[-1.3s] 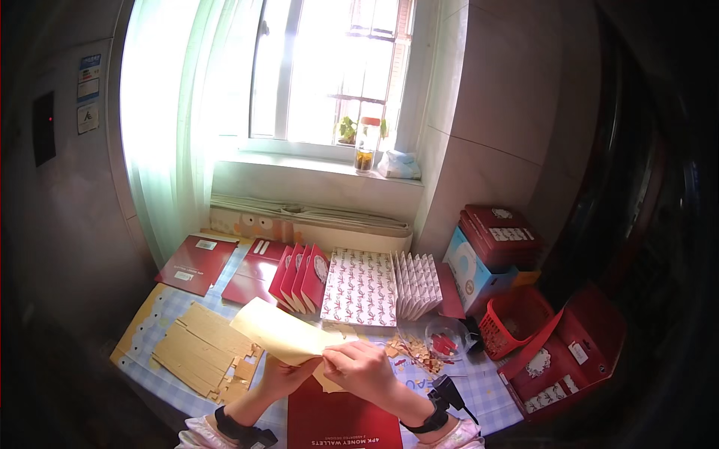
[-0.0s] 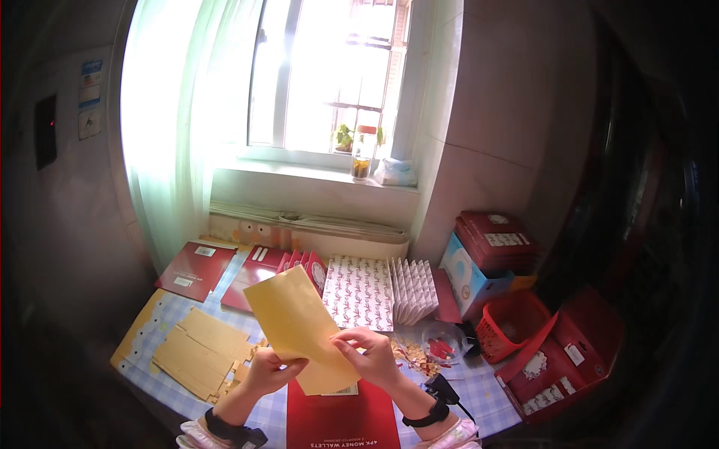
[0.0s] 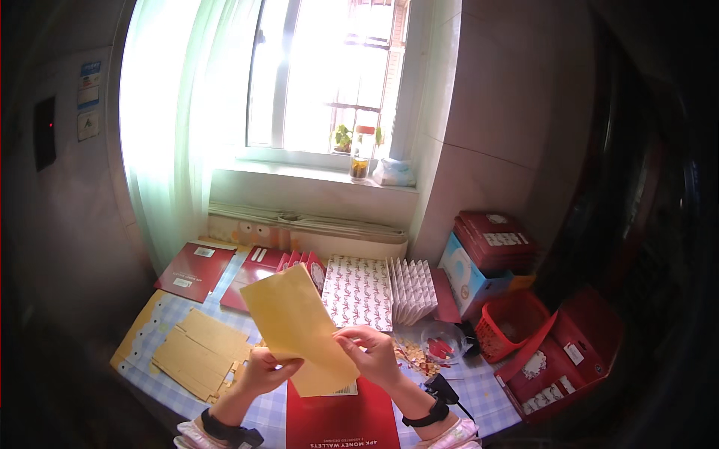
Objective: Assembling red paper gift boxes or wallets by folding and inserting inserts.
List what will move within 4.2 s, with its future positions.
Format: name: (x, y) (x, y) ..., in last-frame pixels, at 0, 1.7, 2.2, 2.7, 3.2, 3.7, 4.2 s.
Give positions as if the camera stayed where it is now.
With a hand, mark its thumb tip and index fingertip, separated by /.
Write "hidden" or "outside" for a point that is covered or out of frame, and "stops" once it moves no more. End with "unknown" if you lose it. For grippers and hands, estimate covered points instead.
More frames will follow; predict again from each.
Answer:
yellow sticker backing sheet: (298, 331) (201, 350) stops
left hand: (298, 363)/(301, 356) (328, 383)/(323, 377) (328, 383)/(322, 378) unknown
right hand: (336, 343)/(334, 337) (352, 375)/(349, 369) (350, 379)/(349, 373) (352, 383)/(350, 378) (352, 386)/(348, 379) (351, 373)/(351, 368) (352, 379)/(349, 373)

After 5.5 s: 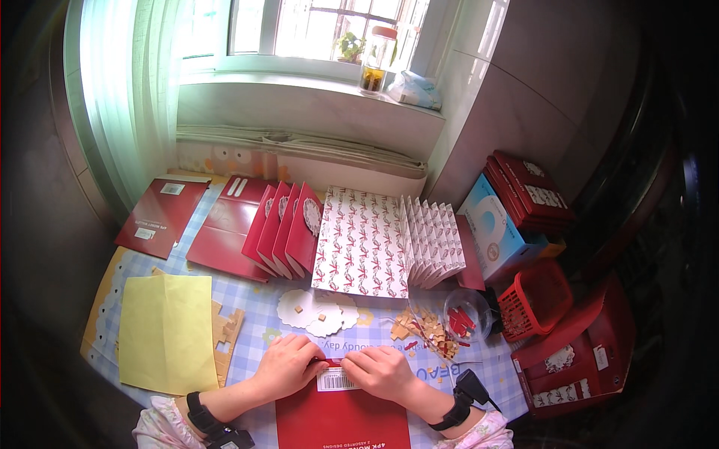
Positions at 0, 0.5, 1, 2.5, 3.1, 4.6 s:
red cardboard money wallet box: (343, 419) (342, 419) (343, 419) (341, 418) (343, 417) (348, 437)
right hand: (353, 369)/(350, 362) (355, 371)/(348, 363) (354, 373)/(349, 366) (351, 367)/(348, 361) (351, 373)/(345, 366) (357, 398)/(351, 383)

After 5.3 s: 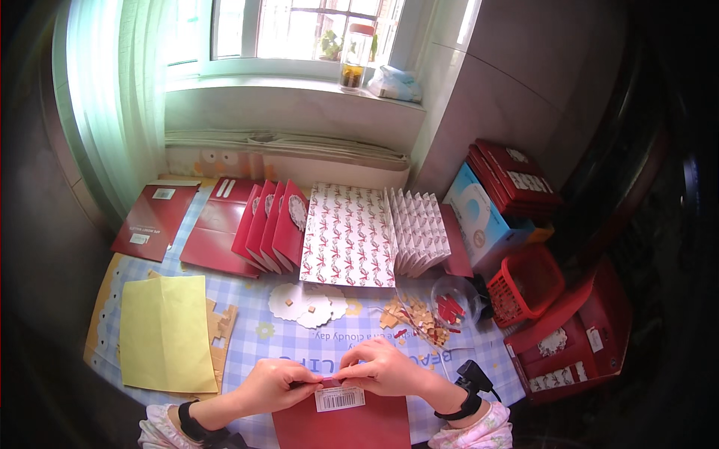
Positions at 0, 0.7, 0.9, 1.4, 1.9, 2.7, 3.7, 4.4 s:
red cardboard money wallet box: (343, 427) (337, 425) (328, 415) (341, 344) (345, 384) stops
left hand: (317, 388)/(319, 381) (313, 381)/(316, 375) (303, 362)/(304, 358) (246, 307)/(240, 286) (263, 321)/(269, 304) (307, 372)/(304, 324) (278, 372)/(285, 312) (302, 368)/(301, 349)
right hand: (347, 387)/(336, 377) (341, 377)/(346, 374) (353, 354)/(359, 351) (405, 354)/(387, 326) (372, 429)/(354, 422) (357, 341)/(357, 312) (349, 361)/(340, 326) (350, 361)/(350, 355)

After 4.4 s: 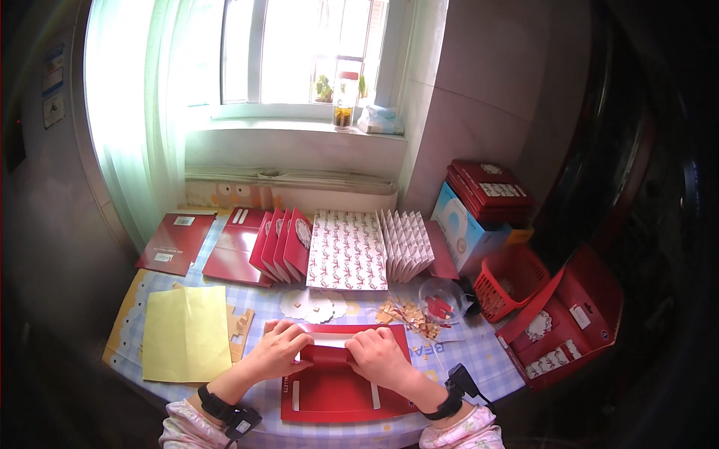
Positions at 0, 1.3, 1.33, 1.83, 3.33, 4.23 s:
left hand: (309, 364)/(308, 344) (317, 383)/(314, 380) (318, 382)/(313, 379) (319, 377)/(317, 368) (316, 364)/(321, 355) (314, 364)/(320, 357)
right hand: (352, 355)/(351, 348) (342, 383)/(347, 379) (342, 382)/(346, 378) (341, 376)/(345, 365) (347, 364)/(345, 357) (347, 352)/(343, 342)

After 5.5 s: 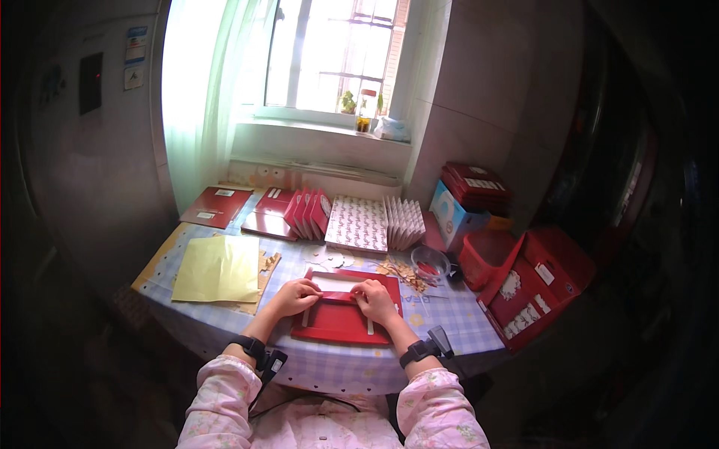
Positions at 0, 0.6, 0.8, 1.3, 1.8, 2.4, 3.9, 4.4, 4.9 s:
right hand: (355, 296)/(354, 293) (284, 381)/(268, 377) (274, 375)/(261, 369) (272, 369)/(258, 361) (278, 375)/(264, 370) (359, 297)/(358, 292) (375, 319)/(359, 306) (356, 299)/(358, 290) (354, 298)/(360, 284)

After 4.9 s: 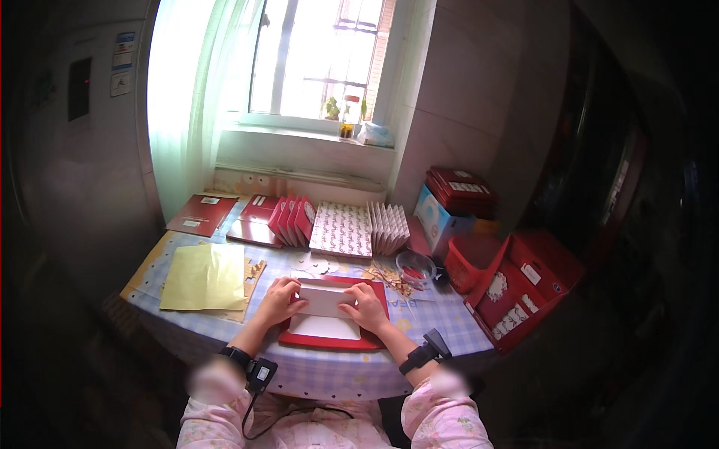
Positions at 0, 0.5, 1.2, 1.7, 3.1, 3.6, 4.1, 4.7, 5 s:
left hand: (306, 304)/(299, 293) (304, 306)/(300, 295) (303, 308)/(306, 305) (310, 310)/(303, 309) (304, 318)/(318, 292) (313, 318)/(315, 292) (316, 321)/(319, 289) (317, 327)/(320, 285) (318, 315)/(320, 284)
right hand: (340, 307)/(346, 293) (340, 308)/(343, 296) (341, 312)/(331, 305) (333, 316)/(330, 307) (375, 290)/(373, 285) (365, 286)/(354, 290) (364, 287)/(345, 295) (365, 294)/(346, 298) (362, 299)/(345, 300)

